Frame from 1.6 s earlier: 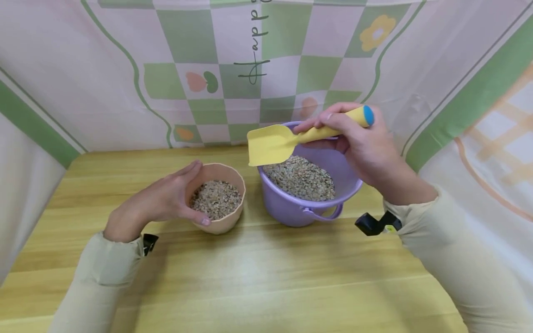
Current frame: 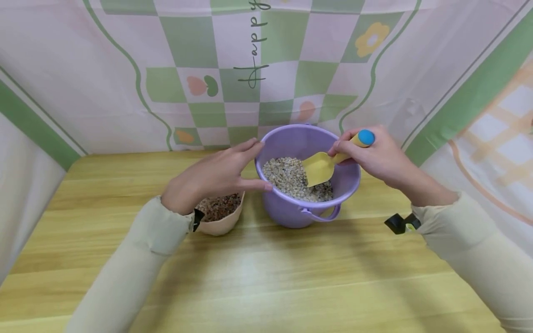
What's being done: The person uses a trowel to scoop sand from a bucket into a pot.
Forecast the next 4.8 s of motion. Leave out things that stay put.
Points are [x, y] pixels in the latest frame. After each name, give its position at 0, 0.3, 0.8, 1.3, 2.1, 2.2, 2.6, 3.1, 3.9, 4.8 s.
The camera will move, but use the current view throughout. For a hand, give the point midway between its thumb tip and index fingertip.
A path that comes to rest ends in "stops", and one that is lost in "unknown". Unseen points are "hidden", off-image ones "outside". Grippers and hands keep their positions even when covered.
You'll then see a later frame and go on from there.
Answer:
yellow toy trowel with blue tip: [332, 161] [339, 162] [338, 163] [324, 167] [321, 168] [320, 168] [317, 169] [314, 169] [311, 167] [306, 166]
right hand: [343, 148] [346, 148] [344, 149] [334, 154] [330, 154] [329, 154] [326, 155] [323, 154] [324, 151] [324, 149]

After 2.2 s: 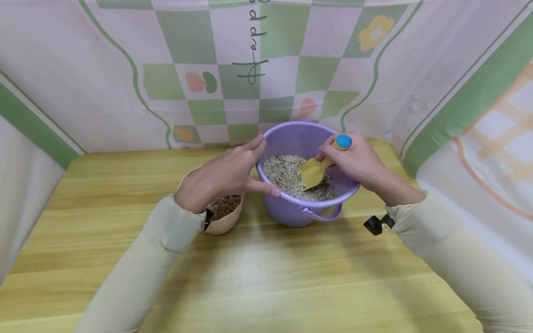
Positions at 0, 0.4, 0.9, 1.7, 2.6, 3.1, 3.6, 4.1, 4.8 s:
yellow toy trowel with blue tip: [321, 166] [318, 167] [315, 167] [312, 165] [307, 164] [306, 162] [304, 161] [306, 159] [308, 155]
right hand: [331, 152] [328, 152] [324, 152] [325, 149] [325, 146] [328, 144] [329, 143] [335, 139] [336, 136]

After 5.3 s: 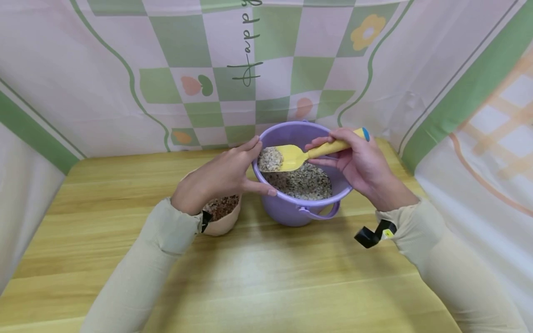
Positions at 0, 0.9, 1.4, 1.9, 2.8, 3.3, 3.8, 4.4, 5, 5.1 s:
yellow toy trowel with blue tip: [306, 155] [316, 153] [319, 152] [315, 153] [290, 161] [272, 167] [262, 167] [254, 169] stops
left hand: [280, 165] [281, 164] [281, 164] [277, 164] [242, 178] [234, 194] [220, 192] stops
right hand: [336, 135] [354, 135] [360, 133] [358, 134] [329, 139] [306, 148] [292, 147] [281, 147] [271, 147] [270, 148]

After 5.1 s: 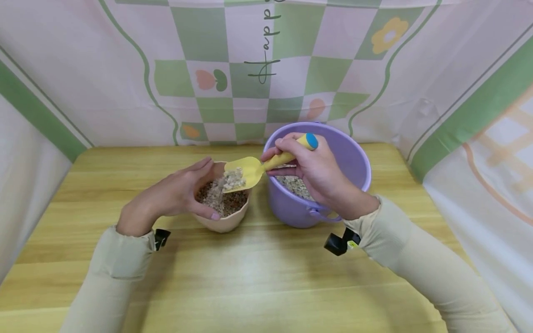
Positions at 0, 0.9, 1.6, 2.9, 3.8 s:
yellow toy trowel with blue tip: [264, 166] [276, 150] [322, 136] [324, 168] [326, 169]
right hand: [285, 147] [303, 133] [360, 121] [345, 143] [358, 136]

